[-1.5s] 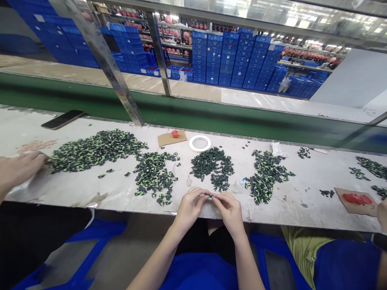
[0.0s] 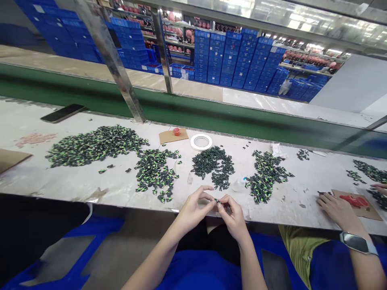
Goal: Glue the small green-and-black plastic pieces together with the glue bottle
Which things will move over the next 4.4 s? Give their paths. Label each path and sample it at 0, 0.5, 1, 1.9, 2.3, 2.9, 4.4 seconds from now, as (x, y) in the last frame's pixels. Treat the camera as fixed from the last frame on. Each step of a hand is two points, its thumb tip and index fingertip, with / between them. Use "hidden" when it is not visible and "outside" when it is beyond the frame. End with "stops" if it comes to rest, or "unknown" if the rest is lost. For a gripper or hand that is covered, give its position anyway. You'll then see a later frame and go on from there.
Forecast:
glue bottle with blue tip: (239, 185) (239, 185) (236, 189) (227, 192) (227, 191) (228, 192) (242, 185)
green-and-black plastic piece: (217, 201) (252, 183) hidden hidden hidden hidden hidden
small dark plastic part: (218, 201) (252, 182) hidden hidden hidden hidden hidden
left hand: (213, 200)/(214, 191) (177, 176)/(180, 178) (208, 193)/(209, 194) (207, 193)/(207, 189) (207, 193)/(207, 189) (207, 194)/(206, 190) (206, 194)/(209, 193)
right hand: (218, 203)/(218, 207) (239, 190)/(250, 181) (229, 195)/(235, 193) (227, 186)/(227, 196) (227, 186)/(227, 196) (228, 186)/(229, 197) (235, 186)/(254, 184)

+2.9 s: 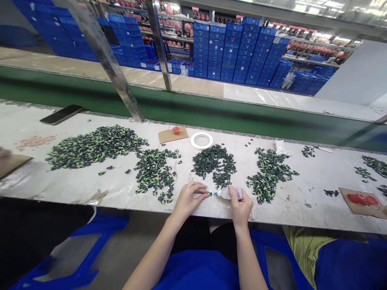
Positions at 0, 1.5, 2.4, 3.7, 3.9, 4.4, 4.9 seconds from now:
glue bottle with blue tip: (229, 193) (245, 187) stops
green-and-black plastic piece: (210, 194) (210, 194) (211, 191) (217, 198) (218, 199) (219, 200) (221, 201)
small dark plastic part: hidden hidden (228, 189) (218, 197) (219, 198) (220, 199) (222, 200)
left hand: (208, 194)/(208, 190) (207, 194)/(210, 194) (209, 193)/(211, 191) (215, 199)/(219, 197) (216, 200)/(221, 197) (217, 202)/(221, 199) (220, 203)/(223, 200)
right hand: (230, 186)/(230, 198) (237, 186)/(257, 184) (228, 191)/(226, 190) (219, 200)/(218, 199) (220, 202)/(219, 200) (219, 202)/(221, 198) (222, 202)/(226, 201)

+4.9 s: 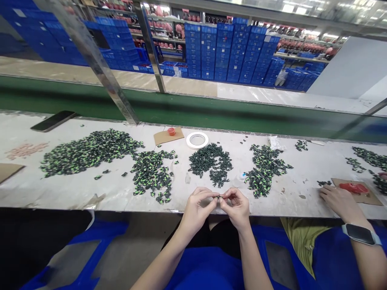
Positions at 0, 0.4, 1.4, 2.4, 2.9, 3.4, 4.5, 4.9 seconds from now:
glue bottle with blue tip: (239, 180) (239, 180) (242, 190) (230, 196) (230, 196) (231, 196) (240, 183) (237, 180)
green-and-black plastic piece: (218, 197) (256, 190) hidden hidden hidden hidden hidden hidden
small dark plastic part: (219, 196) (256, 190) hidden hidden hidden hidden hidden hidden
left hand: (217, 199)/(220, 196) (195, 181)/(196, 174) (211, 195)/(212, 193) stops
right hand: (219, 198)/(223, 197) (258, 188)/(260, 190) (237, 190)/(237, 189) (228, 194)/(230, 203) (227, 192)/(231, 204) (229, 192)/(232, 203) (236, 186)/(244, 182) (232, 183)/(243, 180)

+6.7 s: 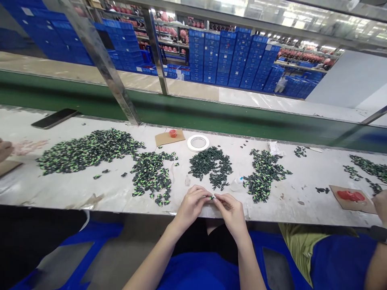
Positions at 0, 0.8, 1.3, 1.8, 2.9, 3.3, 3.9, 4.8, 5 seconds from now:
glue bottle with blue tip: (237, 184) (237, 184) (237, 184) (237, 184) (244, 186) (237, 192) (222, 192) stops
green-and-black plastic piece: (212, 197) (217, 204) (216, 206) (229, 205) hidden hidden hidden hidden hidden
small dark plastic part: (213, 196) (217, 204) (216, 205) (230, 205) hidden hidden hidden hidden hidden
left hand: (208, 196)/(214, 197) (212, 204)/(218, 204) (213, 207)/(216, 205) (222, 208)/(225, 194) (203, 191)/(205, 192) (201, 197)/(202, 194) stops
right hand: (214, 199)/(210, 197) (217, 206)/(217, 211) (218, 209)/(214, 212) (234, 207)/(232, 210) (240, 191)/(244, 188) (242, 187)/(238, 193) (223, 187)/(224, 198) stops

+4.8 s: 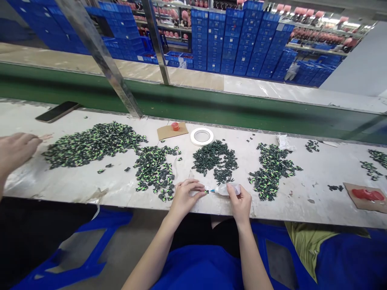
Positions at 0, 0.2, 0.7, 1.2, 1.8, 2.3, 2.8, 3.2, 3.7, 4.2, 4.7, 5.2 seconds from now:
glue bottle with blue tip: (226, 189) (226, 190) (240, 188) (245, 179) stops
green-and-black plastic piece: (207, 192) (207, 192) (207, 191) (207, 192) (208, 192) (218, 191) (218, 194) (219, 197) (223, 204) (234, 202) (253, 186) hidden
small dark plastic part: hidden hidden hidden hidden (226, 184) (221, 191) (220, 192) (220, 196) (224, 203) (236, 202) (253, 186) hidden
left hand: (206, 192)/(204, 189) (205, 192)/(204, 189) (204, 192)/(205, 189) (205, 192)/(206, 189) (205, 193)/(207, 193) (215, 192)/(219, 190) (214, 193)/(220, 192) (218, 198)/(222, 195) (219, 205)/(225, 203) (215, 200)/(216, 186) (178, 175)/(176, 178) (199, 186)/(202, 188)
right hand: (228, 184)/(230, 195) (227, 185)/(229, 195) (243, 185)/(241, 190) (240, 180)/(255, 177) (230, 185)/(225, 186) (223, 192)/(221, 191) (220, 195)/(219, 195) (222, 199)/(221, 198) (223, 207)/(226, 194) (237, 205)/(237, 200) (255, 187)/(263, 182) (238, 184)/(241, 177)

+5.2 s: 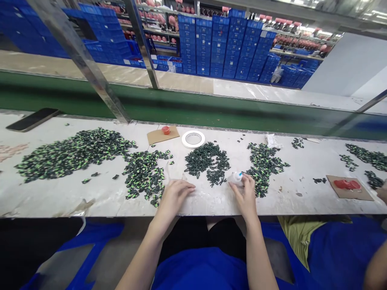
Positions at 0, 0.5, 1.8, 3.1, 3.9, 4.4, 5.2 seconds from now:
glue bottle with blue tip: (236, 180) (231, 187) (227, 189) (223, 189) (238, 174) stops
left hand: (192, 187)/(195, 189) (207, 194)/(207, 194) (203, 193)/(204, 188) (203, 192)/(204, 189) stops
right hand: (230, 183)/(234, 176) (229, 193)/(223, 182) (228, 186)/(226, 190) (224, 185)/(222, 189) (234, 181)/(245, 182) (232, 178)/(243, 175) (225, 183)/(224, 183)

